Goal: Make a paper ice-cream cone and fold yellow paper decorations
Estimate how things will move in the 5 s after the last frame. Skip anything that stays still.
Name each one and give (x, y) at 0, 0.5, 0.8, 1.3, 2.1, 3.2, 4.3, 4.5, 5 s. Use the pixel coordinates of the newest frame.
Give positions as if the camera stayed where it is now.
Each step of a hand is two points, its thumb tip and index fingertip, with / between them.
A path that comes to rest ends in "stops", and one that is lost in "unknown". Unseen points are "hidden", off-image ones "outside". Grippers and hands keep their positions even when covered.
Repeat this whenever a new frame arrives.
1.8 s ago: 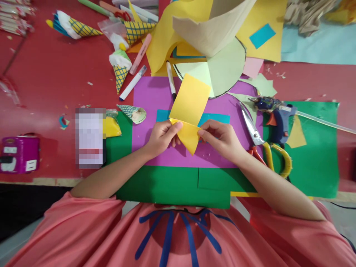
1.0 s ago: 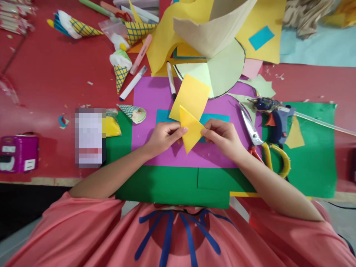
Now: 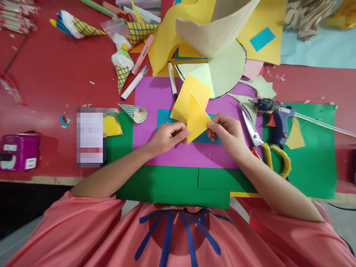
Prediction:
creased yellow paper square: (197, 119) (200, 115) (201, 114) (204, 110) (197, 116) (198, 123) (194, 127) (194, 133) (196, 129)
left hand: (193, 132)/(183, 141) (192, 131)/(184, 141) (192, 132)/(185, 141) (191, 131)/(184, 138) (194, 140)/(188, 108) (186, 130)/(195, 114) (186, 126)/(189, 111) (188, 131)/(193, 125) (185, 129)/(194, 126)
right hand: (206, 122)/(212, 129) (209, 120)/(214, 128) (210, 118)/(216, 127) (212, 116)/(218, 126) (206, 120)/(211, 128) (197, 137)/(210, 137) (197, 131)/(197, 129) (198, 131)/(196, 128) (215, 113)/(203, 121)

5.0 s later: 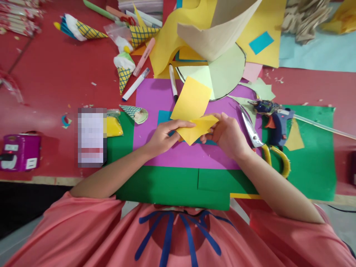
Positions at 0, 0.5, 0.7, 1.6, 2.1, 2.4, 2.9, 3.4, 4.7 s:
creased yellow paper square: (196, 130) (202, 133) (195, 140) (192, 143) (193, 145) (193, 148) (193, 148) (192, 147) (188, 147)
left hand: (185, 130)/(195, 127) (193, 152)/(203, 132) (190, 138)/(194, 119) (192, 134)/(186, 134) (191, 135)/(187, 135) (191, 137)/(187, 138) (194, 137)/(187, 139) (191, 136)/(184, 140) (191, 130)/(185, 124)
right hand: (214, 114)/(203, 122) (206, 123)/(209, 114) (199, 134)/(203, 120) (194, 139)/(202, 130) (197, 139)/(199, 133) (196, 138)/(198, 137) (193, 138)/(201, 139) (192, 137)/(196, 138) (194, 136)/(199, 141)

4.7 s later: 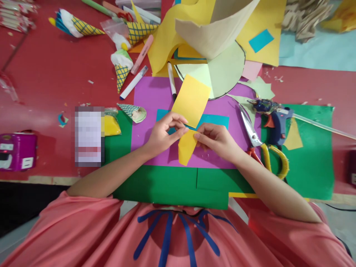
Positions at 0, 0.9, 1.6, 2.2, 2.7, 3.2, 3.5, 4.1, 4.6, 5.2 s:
creased yellow paper square: (187, 146) (190, 131) (189, 130) (190, 137) (192, 140) (192, 142) (193, 140) (196, 129) (195, 120) (200, 133)
left hand: (190, 129)/(184, 123) (188, 125)/(188, 131) (190, 124)/(182, 134) (190, 131)/(183, 138) (191, 134)/(188, 139) (191, 133)/(185, 140) (189, 129)/(182, 137) (184, 120)/(182, 126) (180, 116)/(179, 120) (199, 155)/(193, 126)
right hand: (193, 135)/(198, 141) (202, 124)/(204, 130) (202, 123)/(204, 129) (195, 133)/(195, 131) (196, 133)/(196, 137) (196, 135)/(196, 139) (196, 131)/(197, 138) (212, 115)/(213, 122) (200, 127)/(199, 127) (197, 132)/(204, 138)

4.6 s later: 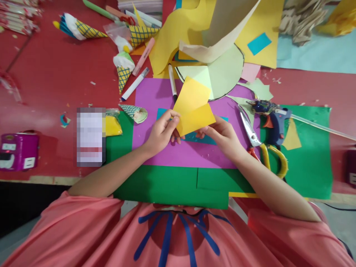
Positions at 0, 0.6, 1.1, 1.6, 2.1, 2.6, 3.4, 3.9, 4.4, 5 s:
creased yellow paper square: (195, 120) (201, 134) (193, 132) (189, 122) (190, 126) (194, 125) (192, 132) stops
left hand: (181, 117)/(180, 121) (199, 155)/(194, 127) (189, 131)/(190, 130) (182, 123)/(185, 118) (182, 123)/(188, 116) (190, 131)/(181, 126) (190, 131)/(185, 120) (190, 130)/(191, 125) stops
right hand: (201, 127)/(199, 127) (197, 132)/(204, 138) (199, 129)/(204, 120) (208, 132)/(193, 125) (196, 135)/(199, 135) (197, 131)/(204, 132) (198, 130)/(207, 132) (198, 130)/(206, 132) (197, 131)/(205, 133) (198, 131)/(202, 122)

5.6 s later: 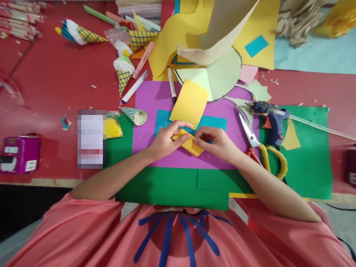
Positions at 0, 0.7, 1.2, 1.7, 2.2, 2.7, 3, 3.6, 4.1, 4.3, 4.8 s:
creased yellow paper square: (190, 144) (192, 135) (192, 137) (189, 143) (193, 134) (198, 128) (199, 127) (194, 120) (200, 128) (203, 136) (197, 134)
left hand: (191, 137)/(191, 128) (190, 133)/(183, 114) (187, 132)/(186, 119) (180, 127)/(183, 118) (188, 132)/(178, 141) (189, 133)/(181, 140) (187, 131)/(177, 144) (183, 127)/(177, 141) (190, 135)/(181, 145) (193, 142)/(191, 134) (196, 150)/(199, 123)
right hand: (193, 140)/(197, 144) (196, 135)/(201, 139) (195, 135)/(202, 143) (191, 141)/(200, 148) (197, 135)/(202, 142) (202, 131)/(206, 138) (202, 130)/(207, 139) (198, 135)/(196, 138) (199, 133)/(194, 134) (198, 137)/(199, 140) (191, 140)/(204, 145)

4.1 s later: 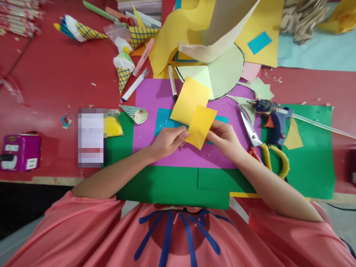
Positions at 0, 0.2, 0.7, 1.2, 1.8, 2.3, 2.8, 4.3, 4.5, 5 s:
creased yellow paper square: (201, 127) (204, 134) (198, 132) (196, 128) (194, 125) (195, 126) (192, 122) (198, 118) (200, 117) (203, 122)
blue hot glue gun: (277, 119) (277, 119) (277, 119) (277, 119) (277, 119) (282, 120) (300, 120) (304, 118) stops
left hand: (191, 133)/(182, 144) (194, 141)/(192, 133) (197, 149)/(200, 121) (191, 129)/(192, 126) (188, 128)/(190, 123) (188, 128)/(190, 126) (188, 125)/(191, 116) (187, 126)/(188, 118) (188, 126)/(190, 118) (187, 130)/(196, 120)
right hand: (200, 131)/(196, 132) (199, 135)/(200, 139) (192, 138)/(205, 143) (198, 129)/(195, 128) (227, 130)/(228, 125) (282, 137)/(285, 135) (294, 134)/(303, 127) (193, 122)/(192, 126) (194, 121)/(193, 126) (196, 121)/(195, 126)

